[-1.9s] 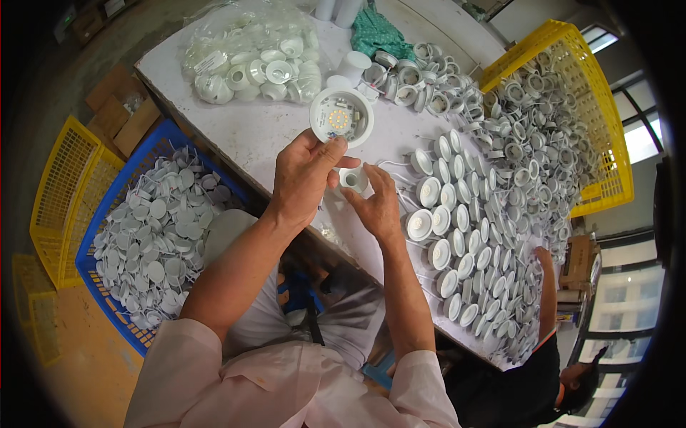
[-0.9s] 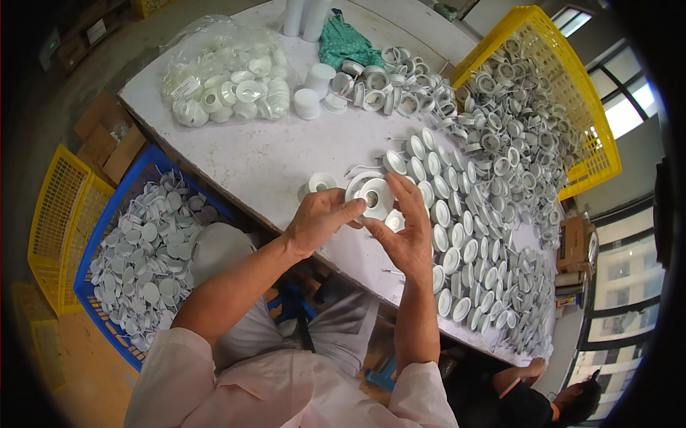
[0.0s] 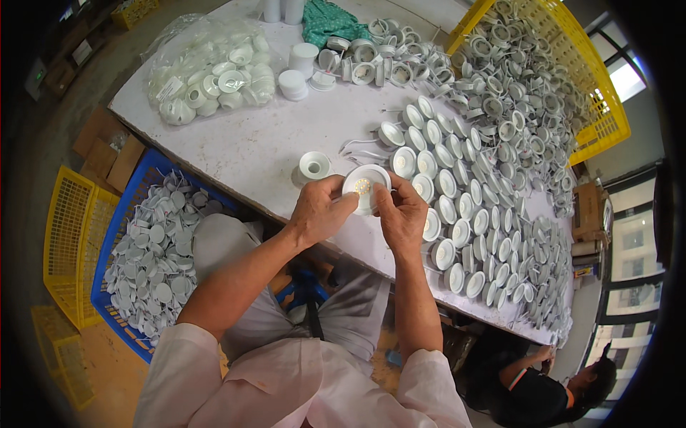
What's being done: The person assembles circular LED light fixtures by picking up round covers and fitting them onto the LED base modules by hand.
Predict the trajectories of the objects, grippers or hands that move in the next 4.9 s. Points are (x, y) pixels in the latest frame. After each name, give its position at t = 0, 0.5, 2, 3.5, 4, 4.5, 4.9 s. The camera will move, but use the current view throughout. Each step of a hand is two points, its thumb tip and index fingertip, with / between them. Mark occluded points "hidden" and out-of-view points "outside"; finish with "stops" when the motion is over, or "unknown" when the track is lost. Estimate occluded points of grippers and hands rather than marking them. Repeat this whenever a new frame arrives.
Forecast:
round white LED base module: (367, 189) (373, 191) (532, 230) hidden hidden hidden hidden
white conical reflector cover: (366, 189) (372, 191) (532, 230) hidden hidden hidden hidden
round white LED base module: hidden hidden hidden (505, 154) (517, 152) (525, 153) (424, 211)
left hand: (353, 197)/(351, 195) (361, 204)/(362, 201) (392, 263)/(400, 249) (393, 265)/(406, 249) (407, 263)/(418, 246) (409, 253)/(418, 232) (410, 228)/(412, 198)
right hand: (375, 188)/(378, 175) (383, 193)/(388, 175) (532, 231)/(539, 229) (503, 161)/(512, 157) (514, 161)/(520, 160) (519, 168)/(525, 164) (435, 234)/(429, 228)

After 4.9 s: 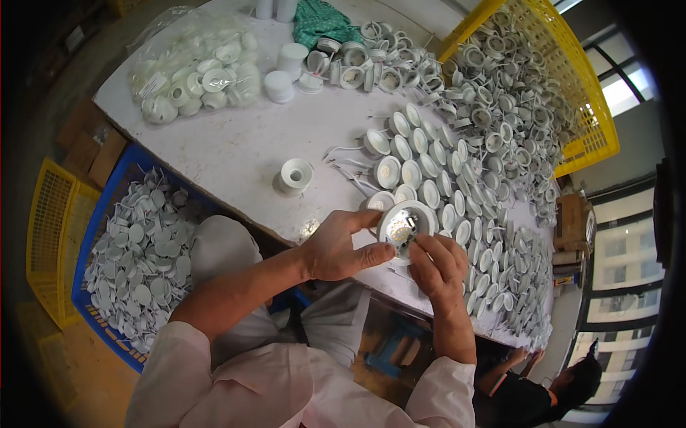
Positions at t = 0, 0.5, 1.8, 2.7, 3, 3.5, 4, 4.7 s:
round white LED base module: (406, 230) (370, 225) (258, 125) (327, 169) (336, 180) (340, 191) (345, 200) (359, 213)
white conical reflector cover: (296, 174) (296, 174) (297, 177) (346, 181) (336, 185) (338, 192) (344, 200) (360, 214)
left hand: (392, 250)/(394, 216) (357, 255)/(358, 234) (257, 147)/(265, 140) (321, 181)/(327, 180) (329, 196)/(331, 198) (328, 203)/(333, 197) (330, 209)/(332, 204) (349, 229)/(345, 223)
right hand: (416, 251)/(411, 248) (376, 234)/(379, 216) (292, 192)/(308, 158) (339, 205)/(365, 160) (326, 215)/(349, 162) (334, 217)/(356, 170) (354, 197)/(358, 182) (371, 210)/(375, 196)

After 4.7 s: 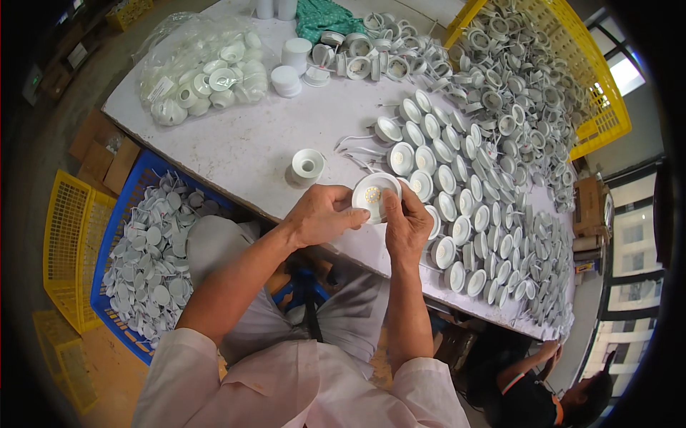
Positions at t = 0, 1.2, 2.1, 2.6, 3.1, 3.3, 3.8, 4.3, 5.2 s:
round white LED base module: (375, 198) (484, 251) (525, 241) (532, 242) hidden hidden hidden hidden hidden
white conical reflector cover: (375, 198) (484, 251) (525, 241) (532, 242) hidden hidden hidden hidden hidden
round white LED base module: hidden hidden hidden hidden (511, 147) (507, 126) (511, 125) (518, 160) (416, 278)
left hand: (365, 214)/(361, 209) (393, 259)/(396, 251) (390, 254)/(393, 246) (390, 255)/(397, 246) (393, 264)/(404, 250) (394, 265)/(405, 248) (401, 260)/(411, 240) (415, 256)/(427, 223) (388, 291)/(396, 272)
right hand: (387, 193)/(390, 180) (468, 260)/(490, 239) (522, 240)/(531, 230) (528, 239)/(540, 231) (507, 156)/(511, 155) (504, 135)/(516, 128) (504, 130)/(518, 114) (508, 178)/(531, 144) (403, 320)/(440, 256)

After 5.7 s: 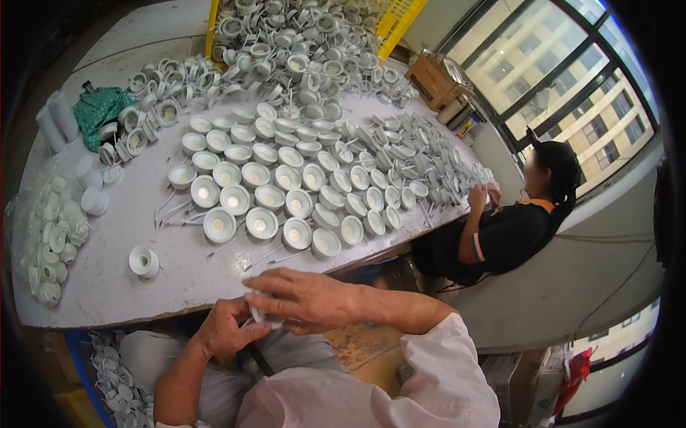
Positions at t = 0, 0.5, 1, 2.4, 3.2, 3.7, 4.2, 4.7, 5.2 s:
round white LED base module: (266, 307) (244, 269) (240, 254) (101, 248) (176, 246) (194, 250) (198, 251) (209, 245) (244, 256)
white conical reflector cover: (143, 261) (143, 261) (143, 261) (148, 254) (175, 245) (192, 251) (197, 252) (208, 245) (244, 257)
left hand: (266, 326)/(266, 313) (244, 282)/(252, 284) (241, 281)/(240, 266) (111, 264)/(114, 252) (176, 255)/(188, 252) (189, 263)/(194, 253) (193, 265)/(197, 253) (210, 265)/(208, 254) (244, 273)/(246, 261)
right hand: (289, 324)/(248, 297) (266, 287)/(238, 240) (251, 249)/(248, 235) (155, 251)/(153, 225) (191, 268)/(173, 217) (204, 240)/(198, 223) (205, 244)/(201, 230) (225, 242)/(223, 219) (255, 276)/(241, 242)

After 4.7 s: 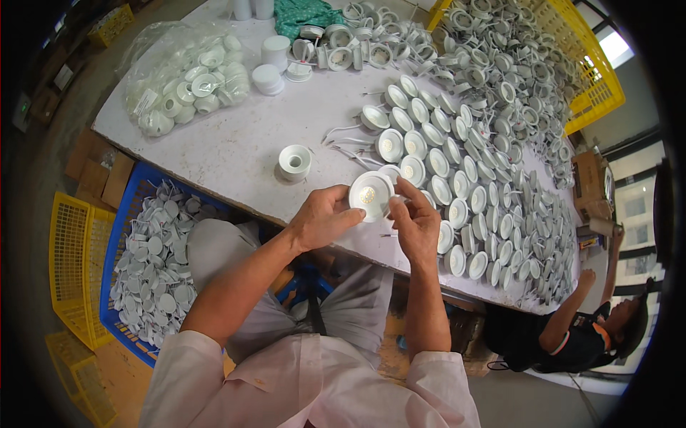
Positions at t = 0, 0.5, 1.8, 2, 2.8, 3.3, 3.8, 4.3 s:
round white LED base module: (372, 196) (391, 227) (517, 216) (517, 215) hidden hidden hidden hidden
white conical reflector cover: (371, 196) (396, 227) (519, 215) (518, 215) hidden hidden hidden hidden
round white LED base module: hidden hidden hidden hidden (500, 127) (493, 127) (496, 111) (488, 126)
left hand: (360, 213)/(360, 202) (379, 240)/(385, 230) (392, 252)/(399, 238) (394, 253)/(400, 240) (394, 249)/(404, 229) (400, 254)/(410, 231) (401, 255)/(413, 230) (406, 226)/(404, 190)
right hand: (386, 204)/(395, 182) (390, 249)/(405, 214) (513, 220)/(525, 206) (511, 222)/(524, 208) (486, 131)/(491, 133) (492, 117)/(488, 122) (507, 114)/(504, 116) (489, 128)/(484, 121)

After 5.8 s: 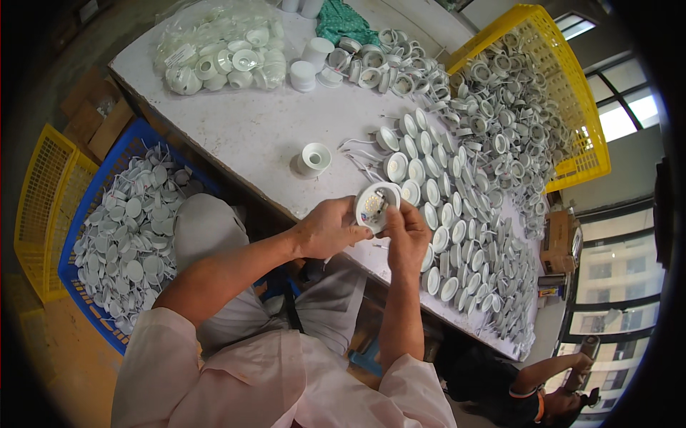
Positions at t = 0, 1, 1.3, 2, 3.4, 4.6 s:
round white LED base module: (377, 207) (384, 233) (376, 212) (371, 209) (370, 221) (364, 227)
white conical reflector cover: (315, 157) (317, 154) (351, 149) (371, 210) (371, 220) (369, 227)
left hand: (369, 231)/(375, 210) (369, 253)/(381, 240) (366, 233)/(375, 225) (365, 209)/(361, 222) (358, 227)/(359, 224) (361, 236)/(359, 234)
right hand: (393, 209)/(391, 202) (311, 169)/(330, 142) (347, 159)/(358, 143) (364, 235)/(387, 185) (378, 219)/(381, 210) (360, 251)/(384, 212)

